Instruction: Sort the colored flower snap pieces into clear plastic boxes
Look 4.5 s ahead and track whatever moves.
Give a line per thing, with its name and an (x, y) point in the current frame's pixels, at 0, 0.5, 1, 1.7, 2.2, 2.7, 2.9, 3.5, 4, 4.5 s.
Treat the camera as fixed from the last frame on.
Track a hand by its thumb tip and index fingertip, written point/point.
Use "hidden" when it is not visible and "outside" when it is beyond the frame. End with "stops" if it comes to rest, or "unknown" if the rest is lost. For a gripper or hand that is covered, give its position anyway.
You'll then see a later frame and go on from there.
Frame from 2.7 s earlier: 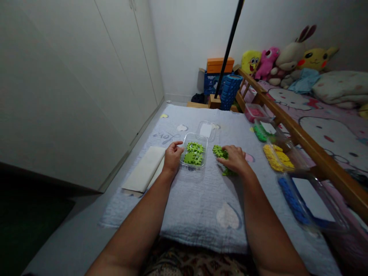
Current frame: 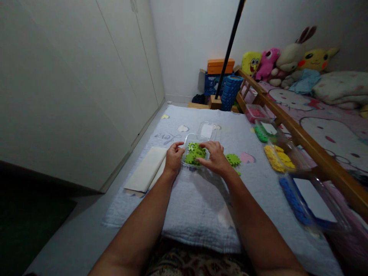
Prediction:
lime green snap piece: hidden (219, 157) (218, 157) (196, 154) hidden hidden hidden hidden hidden hidden
lime green snap piece: (233, 159) (233, 159) (233, 159) (233, 159) (231, 159) (232, 153) (213, 149) hidden hidden hidden
lime green snap piece: hidden hidden hidden hidden hidden (228, 162) (228, 162) (228, 162) (229, 159) (209, 146)
right hand: (198, 158)/(198, 148) (222, 150)/(222, 145) (220, 162)/(218, 154) (193, 159)/(193, 152) (230, 160)/(234, 154) (227, 156)/(228, 149) (212, 154)/(210, 145) (220, 151)/(219, 143) (228, 164)/(228, 157) (211, 152)/(208, 147)

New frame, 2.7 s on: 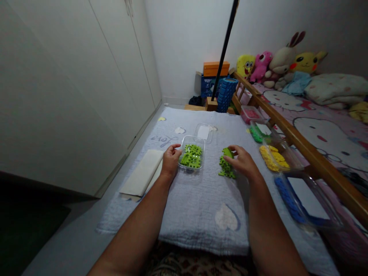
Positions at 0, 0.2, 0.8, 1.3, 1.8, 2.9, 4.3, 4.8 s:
lime green snap piece: (228, 154) (209, 150) hidden hidden hidden hidden hidden hidden
lime green snap piece: (225, 163) (225, 163) (225, 163) (225, 160) (205, 147) hidden hidden hidden
lime green snap piece: hidden hidden hidden hidden hidden (225, 163) (198, 150) hidden
right hand: (224, 157)/(224, 150) (208, 156)/(206, 147) (217, 152)/(215, 144) (224, 165)/(225, 158) (207, 154)/(204, 149) (222, 167)/(224, 158) (203, 150)/(200, 147) (225, 180)/(221, 173)

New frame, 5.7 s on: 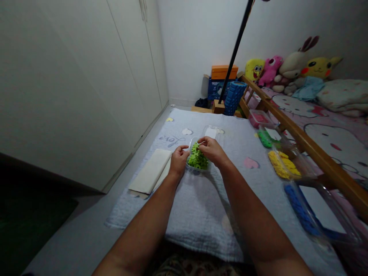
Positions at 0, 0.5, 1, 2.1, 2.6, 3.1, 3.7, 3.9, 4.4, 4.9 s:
clear lid with white label: (211, 133) (211, 133) (211, 133) (211, 135) (223, 136) (230, 141) (213, 158) (213, 158) (215, 148) (206, 152)
right hand: (199, 149)/(196, 145) (200, 159)/(198, 155) (200, 157)/(199, 156) (218, 142)/(218, 140) (230, 144)/(232, 143) (242, 150)/(244, 148) (223, 158)/(226, 151) (225, 159)/(223, 152) (228, 155)/(229, 149) (219, 156)/(218, 152)

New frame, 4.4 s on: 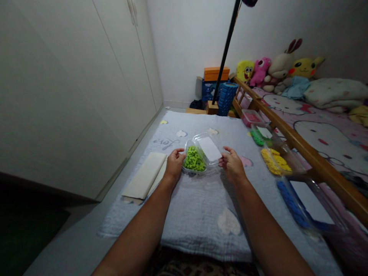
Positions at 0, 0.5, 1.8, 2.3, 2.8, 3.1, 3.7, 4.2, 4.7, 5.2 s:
clear lid with white label: (209, 149) (200, 153) (198, 154) (199, 153) (199, 152) stops
left hand: (187, 154)/(184, 151) (188, 152)/(186, 152) (191, 153)/(187, 152) (191, 154)/(187, 152) (192, 155)/(188, 151) (192, 156)/(188, 151) (192, 156)/(188, 152) (192, 157)/(189, 152) (193, 157)/(189, 152) (195, 157)/(189, 152)
right hand: (221, 155)/(222, 149) (213, 157)/(212, 153) unknown

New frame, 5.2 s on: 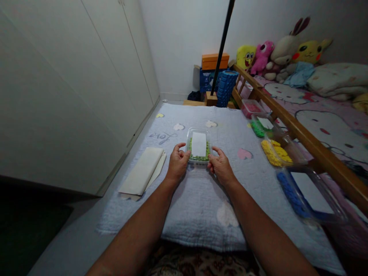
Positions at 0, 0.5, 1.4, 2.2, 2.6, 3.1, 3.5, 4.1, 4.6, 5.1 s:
clear plastic box of lime green pieces: (198, 150) (198, 149) (207, 151) (217, 139) (233, 122) (235, 115) (237, 113) stops
clear lid with white label: (199, 144) (198, 145) (207, 147) (218, 136) (233, 118) (236, 112) (238, 109) stops
left hand: (192, 150)/(186, 146) (192, 151)/(186, 146) (196, 153)/(194, 155) (191, 153)/(191, 152) (191, 153)/(191, 153) (191, 152)/(192, 153) (186, 149)/(186, 149) stops
right hand: (207, 154)/(209, 148) (208, 154)/(209, 149) (221, 150)/(219, 147) (222, 151)/(220, 150) (232, 130)/(230, 129) (235, 119)/(233, 121) (236, 117)/(234, 119) (234, 121)/(234, 116) (224, 155)/(221, 150) (224, 156)/(222, 151)

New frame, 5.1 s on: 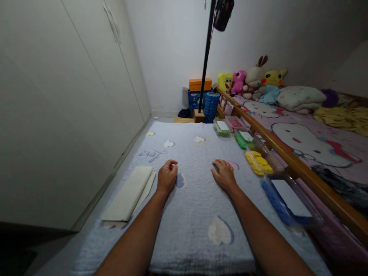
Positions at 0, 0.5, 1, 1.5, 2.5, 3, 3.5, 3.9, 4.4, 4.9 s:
clear lidded box of blue pieces: (290, 199) (290, 199) (290, 199) (290, 199) (290, 199) (290, 199) (290, 199) (291, 203) (286, 200) (236, 177)
right hand: (214, 169)/(211, 165) (214, 169)/(211, 165) (214, 169)/(211, 165) (214, 169)/(211, 165) (214, 169)/(211, 166) (214, 170)/(212, 166) (232, 170)/(229, 165) (268, 192)/(268, 184) (269, 198)/(262, 188) (224, 181)/(219, 176)

